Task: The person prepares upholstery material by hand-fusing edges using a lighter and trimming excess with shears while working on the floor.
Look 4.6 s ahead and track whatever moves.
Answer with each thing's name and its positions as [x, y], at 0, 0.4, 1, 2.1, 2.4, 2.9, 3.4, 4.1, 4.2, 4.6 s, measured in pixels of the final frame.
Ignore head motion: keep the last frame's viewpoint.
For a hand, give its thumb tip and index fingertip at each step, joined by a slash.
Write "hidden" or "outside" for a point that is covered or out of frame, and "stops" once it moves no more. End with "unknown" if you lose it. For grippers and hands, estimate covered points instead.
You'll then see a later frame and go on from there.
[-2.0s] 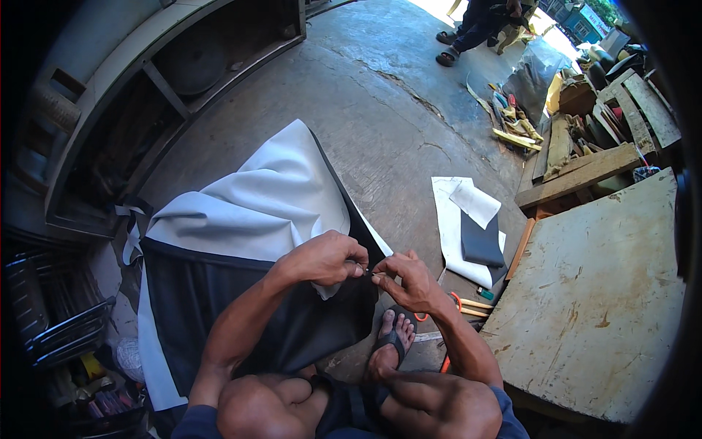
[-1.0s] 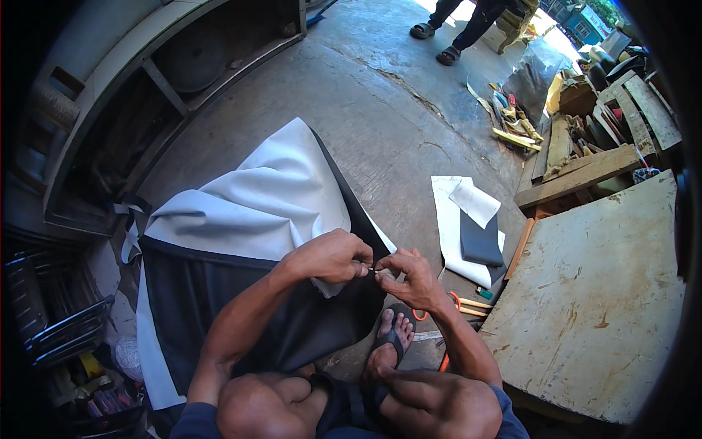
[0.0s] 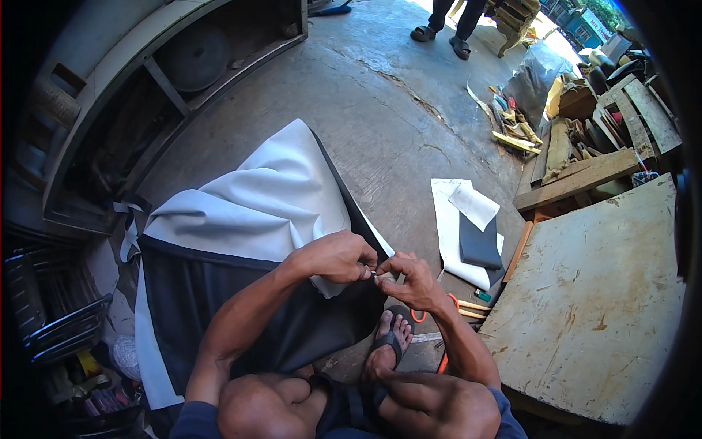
right hand: [380, 284]/[379, 273] [380, 278]/[381, 272] [382, 273]/[384, 271] [370, 278]/[373, 257] [378, 281]/[376, 262] [375, 278]/[375, 267] [377, 277]/[377, 268] stops

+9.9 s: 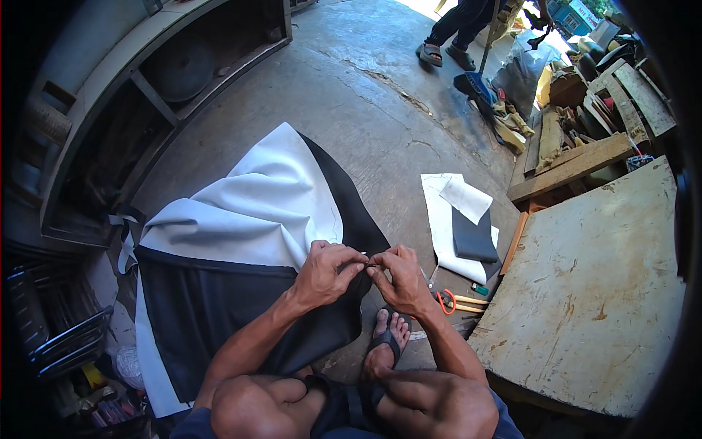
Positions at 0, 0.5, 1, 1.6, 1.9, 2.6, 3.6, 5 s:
left hand: [360, 268]/[364, 261] [362, 265]/[363, 261] [361, 267]/[363, 262] [362, 267]/[363, 262] [362, 265]/[363, 261] [362, 263]/[365, 250] [360, 267]/[362, 256] [346, 259]/[347, 254]

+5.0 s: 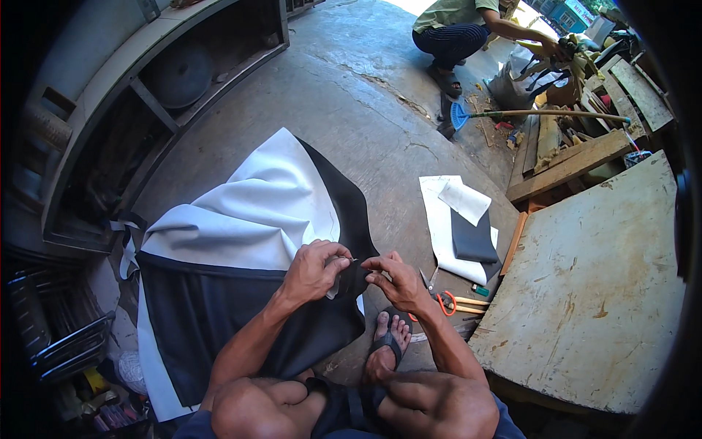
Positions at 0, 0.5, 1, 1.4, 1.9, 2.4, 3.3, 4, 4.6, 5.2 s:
left hand: [345, 262]/[346, 257] [343, 270]/[343, 269] [349, 272]/[348, 271] unknown

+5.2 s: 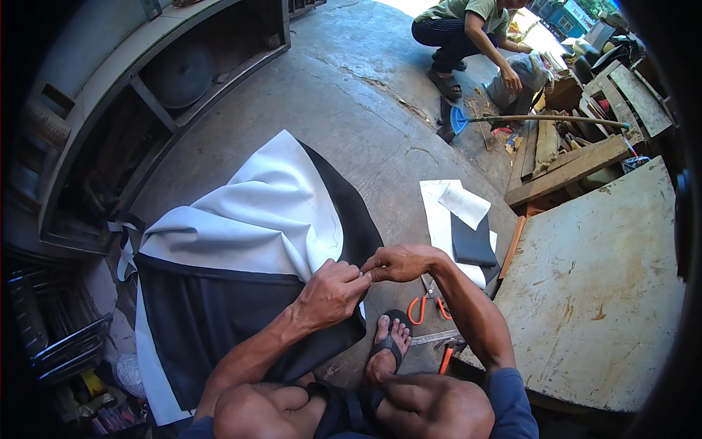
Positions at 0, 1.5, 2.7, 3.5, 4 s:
left hand: [362, 289]/[365, 283] [350, 274]/[355, 263] [350, 280]/[348, 274] [347, 271]/[347, 265] [350, 269]/[352, 263]
right hand: [365, 281]/[361, 275] [367, 274]/[367, 266] [357, 282]/[355, 272] [392, 264]/[397, 249] [423, 310]/[437, 300]

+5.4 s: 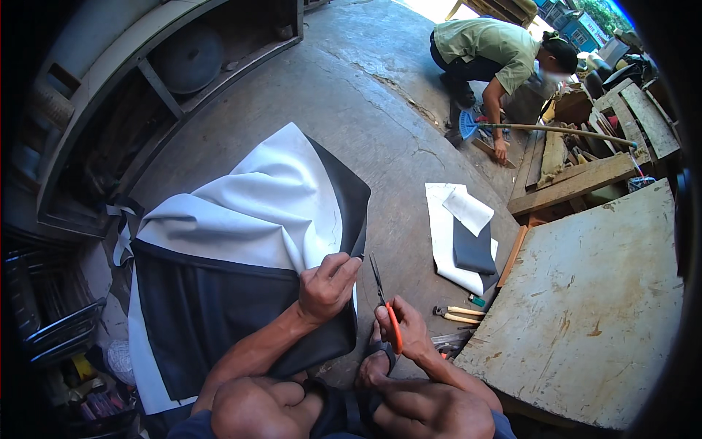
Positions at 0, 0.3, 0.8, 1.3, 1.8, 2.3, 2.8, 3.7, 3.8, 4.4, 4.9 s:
black and white upholstery sheet: [248, 263] [252, 266] [267, 259] [278, 252] [277, 249] [275, 250] [276, 250] [275, 250] [275, 250] [269, 248] [253, 259]
orange-handled scissors: [383, 299] [391, 296] [412, 313] [411, 315] [410, 315] [408, 316] [407, 318] [407, 316] [407, 317] [419, 316] [428, 322]
left hand: [354, 270]/[357, 260] [368, 277]/[376, 268] [395, 294]/[406, 288] [397, 298]/[406, 292] [393, 298]/[404, 293] [391, 299]/[404, 293] [393, 298]/[405, 291] [394, 300]/[406, 291] [394, 300]/[405, 291] [394, 290]/[399, 285] [366, 272]/[368, 265]
right hand: [373, 309]/[382, 315] [377, 305]/[388, 310] [400, 315]/[403, 324] [400, 318]/[403, 333] [400, 318]/[400, 334] [397, 318]/[401, 333] [393, 319]/[406, 329] [392, 317]/[404, 327] [391, 318]/[404, 328] [411, 315]/[423, 325] [371, 285]/[366, 259]

